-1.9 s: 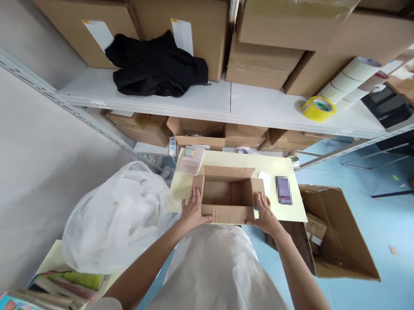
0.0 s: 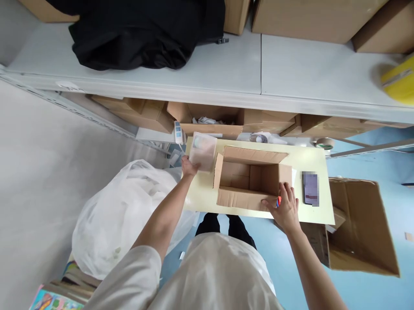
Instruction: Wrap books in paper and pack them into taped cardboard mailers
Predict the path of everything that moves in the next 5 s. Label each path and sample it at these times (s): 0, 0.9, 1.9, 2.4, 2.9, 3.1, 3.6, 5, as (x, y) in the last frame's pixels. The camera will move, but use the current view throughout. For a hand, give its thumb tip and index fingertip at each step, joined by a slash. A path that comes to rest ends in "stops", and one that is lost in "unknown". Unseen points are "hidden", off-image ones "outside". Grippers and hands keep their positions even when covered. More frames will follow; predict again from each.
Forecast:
small cardboard box: (250, 178) (248, 183) (249, 180) (245, 177) (242, 178) (242, 178) (240, 184) (241, 182)
foam-wrapped book: (202, 152) (258, 169) (243, 174) (243, 174) (243, 174) (243, 174) hidden hidden
blue and orange tape dispenser: (278, 201) (278, 201) (278, 201) (278, 201) (278, 201) (278, 201) (278, 201) (301, 191)
left hand: (199, 163)/(189, 157) (236, 168)/(241, 159) (224, 203)/(210, 175) (218, 200)/(226, 187) (215, 187)/(210, 175) (217, 183)/(213, 173) (214, 185)/(210, 174) (230, 202)/(233, 179)
right hand: (267, 199)/(281, 183) (265, 197)/(277, 180) (293, 188)/(293, 173) (279, 200)/(269, 186) (272, 193)/(272, 187) (275, 181)/(284, 164) (271, 183)/(265, 176) (321, 192)/(317, 204)

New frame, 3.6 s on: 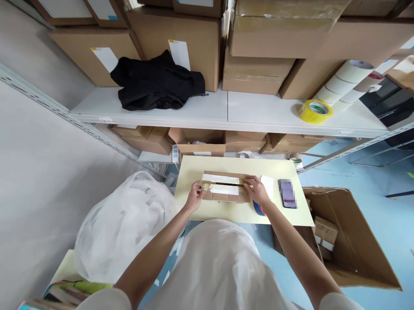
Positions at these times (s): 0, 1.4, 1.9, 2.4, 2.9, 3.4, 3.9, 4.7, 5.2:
small cardboard box: (224, 188) (225, 186) (223, 189) (224, 191) (224, 191) (224, 190) (223, 192) (222, 183) (218, 181)
blue and orange tape dispenser: (259, 208) (265, 185) (237, 183) (238, 183) (241, 184) (236, 185) (238, 185) (259, 181) (255, 179)
left hand: (203, 190)/(200, 182) (217, 204)/(218, 183) (213, 187)/(215, 183) (223, 180)/(221, 183) (195, 180)/(195, 183) (202, 186)/(196, 182) (217, 203)/(218, 173) (209, 202)/(211, 171) (236, 202)/(235, 175)
right hand: (247, 183)/(243, 178) (277, 181)/(278, 193) (241, 174)/(251, 183) (241, 175)/(251, 183) (244, 176)/(254, 185) (239, 178)/(248, 188) (241, 177)/(250, 187) (260, 178)/(267, 187) (252, 179)/(259, 187)

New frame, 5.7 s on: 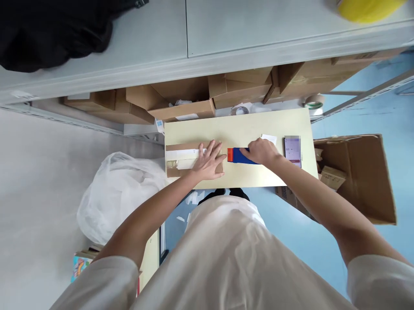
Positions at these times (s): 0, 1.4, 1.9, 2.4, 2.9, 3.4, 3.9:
small cardboard box: (193, 160) (189, 162) (198, 167) (196, 160) (199, 157) (205, 156) (211, 153)
blue and orange tape dispenser: (243, 156) (240, 184) (240, 190) (240, 190) (246, 173) (248, 160) (272, 155)
left hand: (223, 174)/(227, 157) (177, 175)/(175, 161) (175, 155)/(177, 151) (186, 162)/(176, 146) (210, 168)/(205, 136) (211, 163)/(207, 140) (261, 143)/(252, 149)
right hand: (241, 150)/(252, 153) (233, 175)/(237, 160) (230, 150)/(231, 148) (219, 162)/(227, 149) (242, 182)/(248, 171) (245, 169)/(247, 168) (269, 166)/(264, 168)

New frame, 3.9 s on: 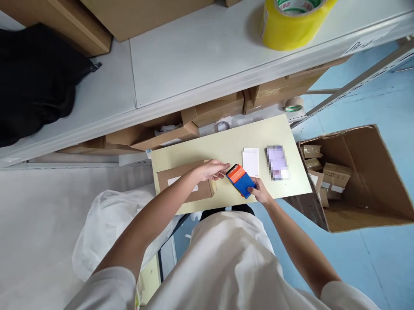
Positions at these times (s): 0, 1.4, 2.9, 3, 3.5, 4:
small cardboard box: (185, 183) (196, 187) (177, 188) (179, 191) (179, 196) (166, 189)
blue and orange tape dispenser: (241, 181) (227, 214) (206, 177) (210, 179) (219, 221) (207, 175)
left hand: (233, 166)/(229, 170) (204, 172)/(203, 166) (201, 170)/(203, 157) (201, 170)/(203, 157) (199, 169)/(199, 155) (194, 183)/(184, 160)
right hand: (246, 188)/(244, 189) (227, 204)/(222, 211) (217, 179)/(217, 166) (222, 186)/(221, 167) (227, 231)/(230, 206) (222, 176)/(217, 160)

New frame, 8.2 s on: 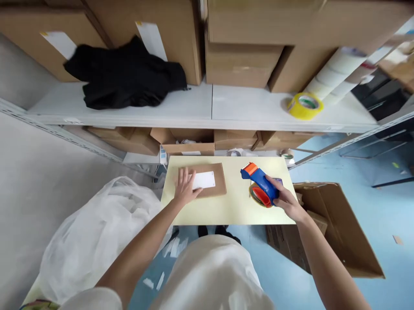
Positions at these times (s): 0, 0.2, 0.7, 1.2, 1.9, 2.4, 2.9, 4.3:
small cardboard box: (202, 180) (202, 180) (204, 181) (202, 181) (215, 190) (216, 189) (216, 188) (219, 187)
blue and orange tape dispenser: (261, 184) (265, 149) (254, 100) (252, 104) stops
white shipping label: (257, 186) (257, 186) (257, 186) (257, 186) (257, 186) (257, 186) (257, 186) (259, 177)
left hand: (202, 188)/(194, 171) (195, 189)/(180, 176) (195, 188)/(180, 175) (190, 203)/(180, 189) (192, 190)/(192, 185) (196, 186)/(196, 181) (195, 188)/(193, 176) (254, 184)/(253, 183)
right hand: (272, 198)/(266, 176) (272, 171)/(274, 148) (247, 109)/(244, 103) (239, 189)/(238, 171) (241, 191)/(240, 186) (240, 187)/(239, 184) (242, 186)/(240, 183) (258, 185)/(257, 188)

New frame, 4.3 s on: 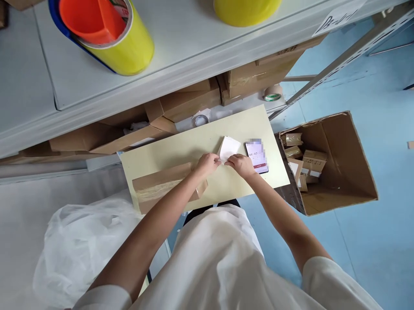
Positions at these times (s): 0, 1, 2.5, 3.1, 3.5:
white shipping label: (229, 149) (227, 150) (215, 153) (204, 144) (196, 152)
left hand: (220, 163)/(221, 160) (224, 149)/(220, 145) (216, 146)/(217, 151) (207, 134)/(207, 137) (198, 140)/(200, 145)
right hand: (227, 161)/(229, 162) (228, 166)/(226, 168) (222, 155)/(222, 153) (226, 156)/(226, 149) (220, 177)/(223, 153)

